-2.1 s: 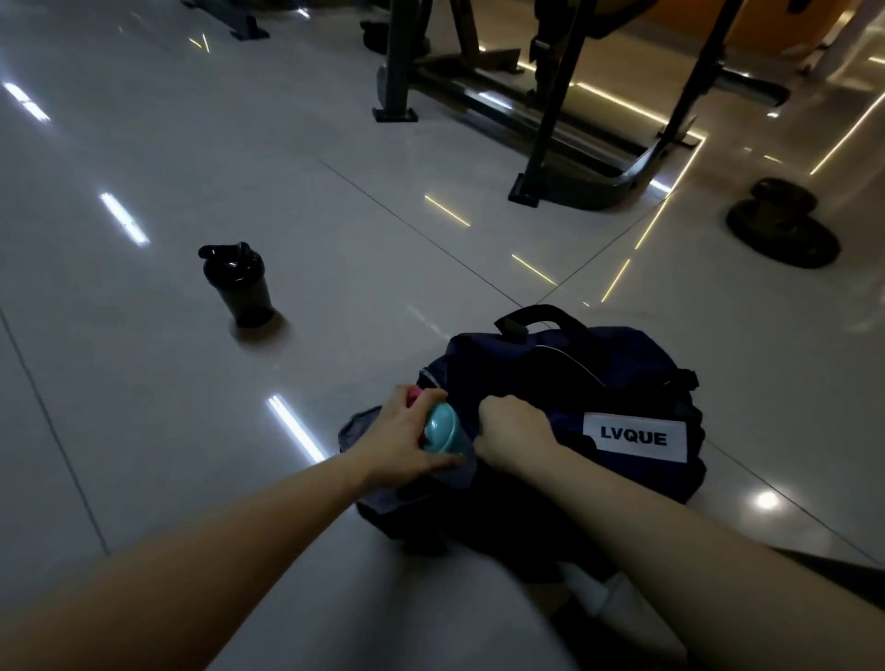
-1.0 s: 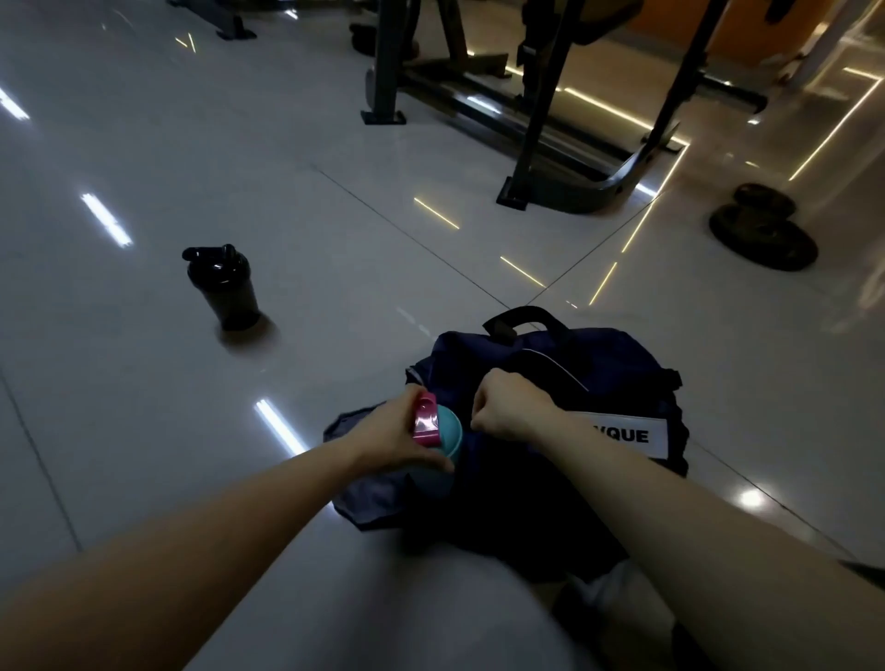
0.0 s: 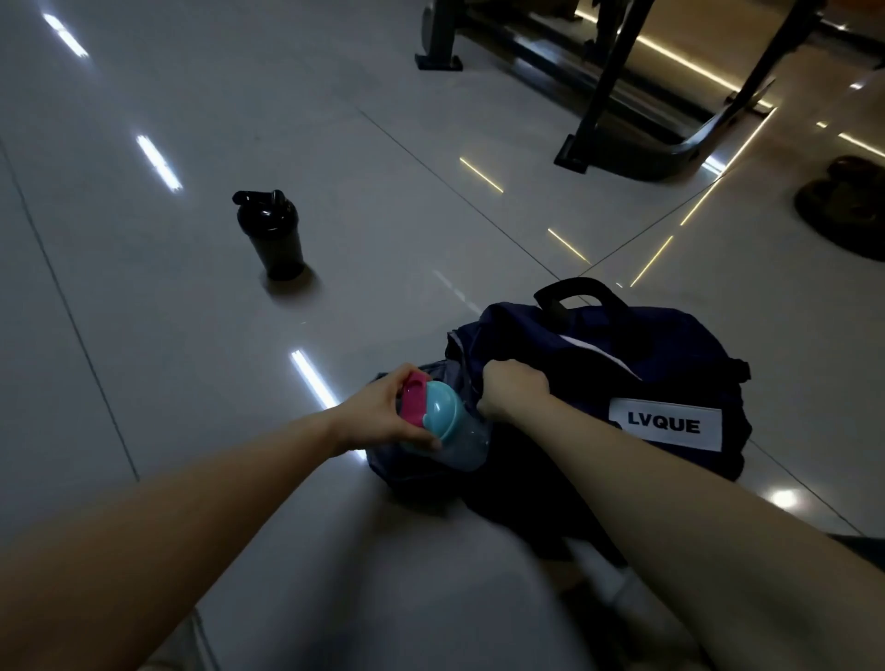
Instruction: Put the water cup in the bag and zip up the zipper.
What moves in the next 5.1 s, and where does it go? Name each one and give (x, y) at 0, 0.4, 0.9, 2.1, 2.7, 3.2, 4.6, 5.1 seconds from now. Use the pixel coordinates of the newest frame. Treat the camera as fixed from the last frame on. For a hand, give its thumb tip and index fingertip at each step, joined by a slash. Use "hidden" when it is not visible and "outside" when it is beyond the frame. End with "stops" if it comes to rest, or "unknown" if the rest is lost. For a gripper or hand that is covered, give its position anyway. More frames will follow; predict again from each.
shaker cup with teal and pink lid: (445, 419) (489, 415) (508, 425) (546, 432) (452, 377) stops
black shaker bottle: (272, 234) (272, 234) (272, 234) (272, 234) (272, 234) (275, 216) (396, 317) (442, 341)
navy LVQUE duffel bag: (578, 412) (587, 419) (597, 421) (604, 417) (600, 416) (564, 383) (538, 378) (543, 378)
left hand: (440, 446)/(432, 388) (496, 447)/(485, 379) (509, 400)/(502, 397) (543, 450)/(547, 435) (401, 371)/(401, 375) (297, 238)/(276, 200) (423, 342)/(393, 300) (453, 375)/(450, 319)
right hand: (487, 399)/(494, 391) (510, 369)/(531, 380) (521, 376)/(548, 387) (529, 390)/(542, 398) (510, 330)/(514, 322) (494, 288)/(490, 282) (453, 347)/(454, 342) (471, 326)/(482, 333)

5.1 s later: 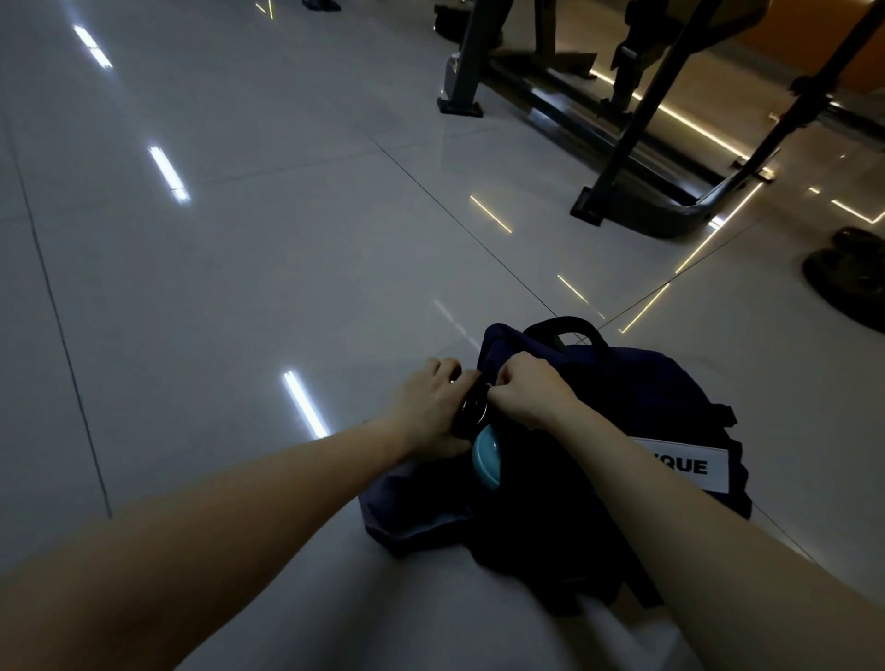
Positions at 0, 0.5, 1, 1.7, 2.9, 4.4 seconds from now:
navy LVQUE duffel bag: (574, 457) (577, 455) (581, 451) (577, 454) (578, 448) (596, 458)
left hand: (473, 441)/(471, 377) (464, 401)/(454, 377) (472, 389)/(468, 393) (467, 393)/(470, 395) (466, 370)/(475, 363) (516, 323)/(526, 316)
right hand: (496, 390)/(509, 402) (497, 389)/(508, 400) (498, 387)/(509, 399) (484, 377)/(502, 391) (477, 405)/(525, 408) (681, 340)/(684, 353)

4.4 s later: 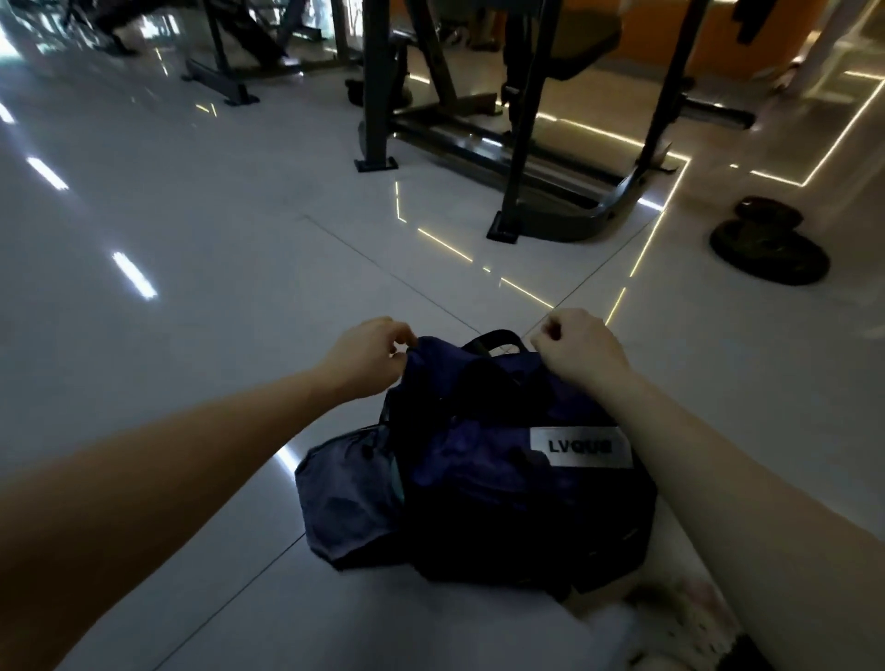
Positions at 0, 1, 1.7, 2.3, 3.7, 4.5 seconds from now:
navy LVQUE duffel bag: (498, 459) (512, 455) (513, 450) (521, 452) (524, 454) (531, 455)
left hand: (400, 351)/(412, 342) (600, 384)/(600, 384) (619, 385)/(607, 393) (615, 379)/(604, 374) (556, 364)/(550, 361) (449, 373)/(437, 371)
right hand: (537, 335)/(542, 346) (636, 401)/(630, 404) (639, 387)/(629, 384) (667, 394)/(657, 394) (646, 386)/(648, 386) (579, 387)/(560, 378)

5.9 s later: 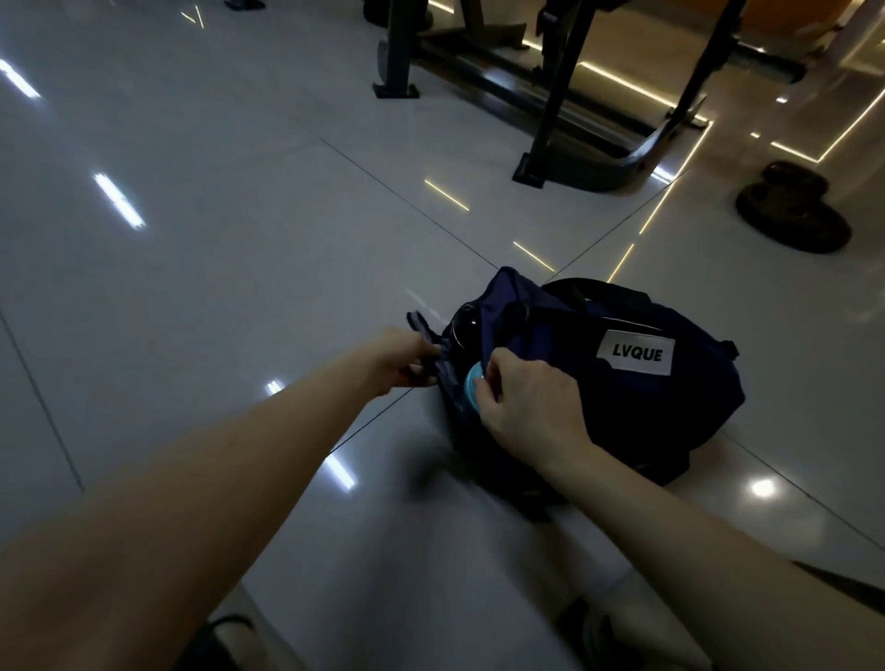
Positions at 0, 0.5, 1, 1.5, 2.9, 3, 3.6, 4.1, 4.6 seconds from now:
navy LVQUE duffel bag: (581, 380) (608, 365) (612, 362) (604, 350) (605, 363) (604, 367) (602, 361) (593, 366) (580, 373)
left hand: (435, 355)/(433, 352) (544, 298)/(538, 306) (560, 303)/(558, 308) (490, 412)/(494, 412) (527, 363)/(526, 379) (535, 350)/(539, 370) (510, 329)/(509, 335) (512, 316)/(493, 337) (458, 289)/(449, 318)
right hand: (474, 373)/(494, 376) (581, 298)/(598, 314) (554, 323)/(584, 324) (569, 291)/(585, 295) (540, 320)/(559, 319) (539, 324)/(555, 324) (505, 338)/(545, 328) (515, 338)/(535, 339) (518, 385)/(547, 381)

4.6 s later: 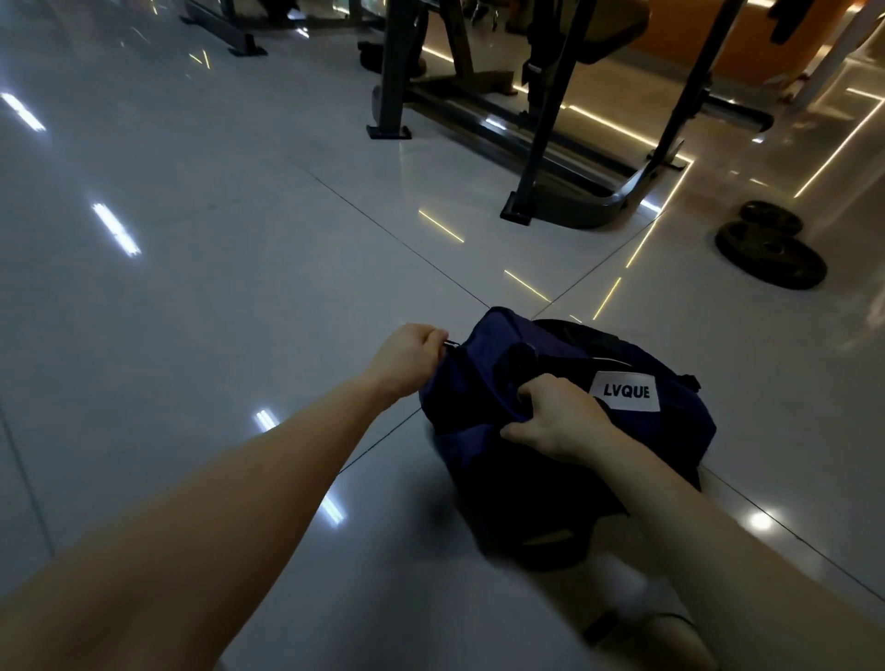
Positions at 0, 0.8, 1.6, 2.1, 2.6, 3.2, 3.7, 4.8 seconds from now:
navy LVQUE duffel bag: (560, 418) (562, 429) (560, 430) (562, 447) (493, 415) (441, 414) (445, 413) (456, 412)
left hand: (440, 332)/(430, 361) (458, 328)/(446, 356) (427, 368)/(418, 393) (470, 428)/(449, 439) (360, 340)/(361, 357) (383, 362)/(375, 354) (349, 359)/(351, 353) (265, 313)/(275, 312)
right hand: (499, 430)/(528, 426) (475, 361)/(495, 364) (468, 366)/(491, 366) (546, 411)/(526, 370) (497, 335)/(498, 331) (548, 404)/(547, 374) (562, 400)/(561, 396) (619, 353)/(616, 362)

